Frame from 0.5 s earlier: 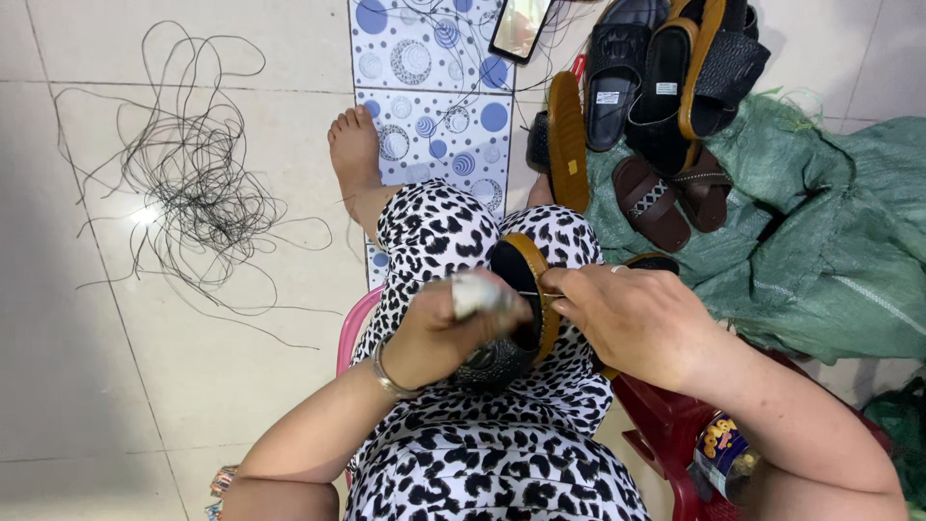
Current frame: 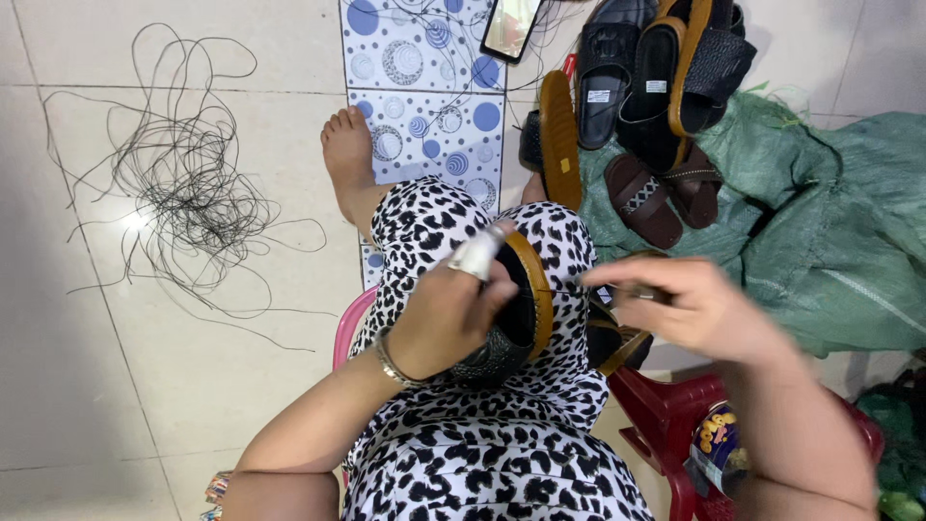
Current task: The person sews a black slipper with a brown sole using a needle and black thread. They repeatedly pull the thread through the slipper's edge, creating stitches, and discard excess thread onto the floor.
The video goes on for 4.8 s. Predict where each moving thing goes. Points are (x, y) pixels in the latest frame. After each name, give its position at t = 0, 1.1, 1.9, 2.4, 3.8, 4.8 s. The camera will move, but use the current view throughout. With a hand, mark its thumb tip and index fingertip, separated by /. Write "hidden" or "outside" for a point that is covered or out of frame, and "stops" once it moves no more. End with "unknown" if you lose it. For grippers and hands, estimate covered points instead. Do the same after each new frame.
sewing awl needle: (637, 294) (700, 178) (623, 277) (552, 286) (682, 287) (907, 163)
black sewing thread strand: (561, 294) (565, 254) (514, 279) (492, 290) (596, 291) (508, 299)
left hand: (514, 291)/(509, 245) (451, 315)/(472, 313) (518, 314)/(505, 292) (306, 227)/(315, 225) (512, 280)/(507, 258) (454, 336)/(430, 354)
right hand: (621, 306)/(594, 272) (722, 212)/(730, 183) (578, 290)/(564, 243) (597, 298)/(544, 277) (655, 293)/(627, 262) (861, 147)/(888, 119)

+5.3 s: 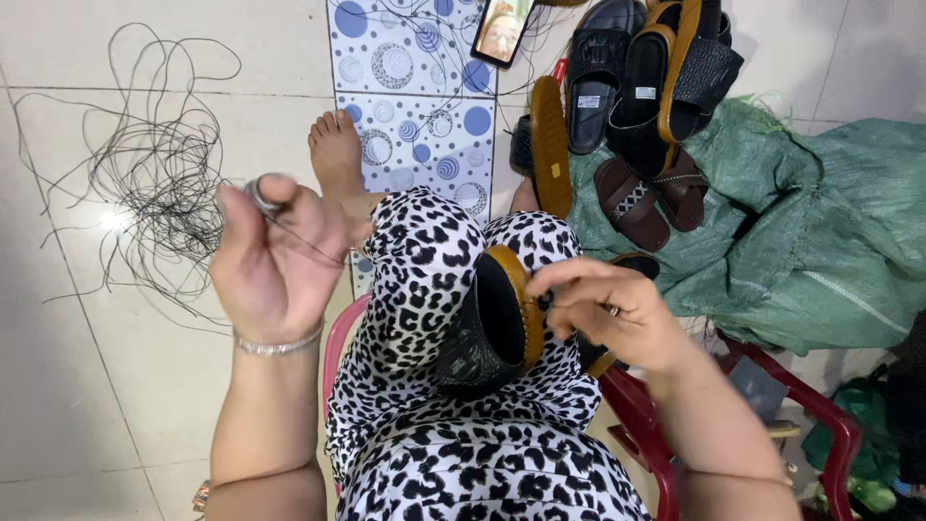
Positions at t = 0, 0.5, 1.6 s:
black slipper with brown sole: (491, 324) (493, 341) (616, 304)
left hand: (231, 198)/(292, 183) (463, 282)/(470, 287) (351, 381)/(364, 360)
right hand: (564, 305)/(550, 318) (544, 326)/(537, 332) (659, 289)/(666, 281)

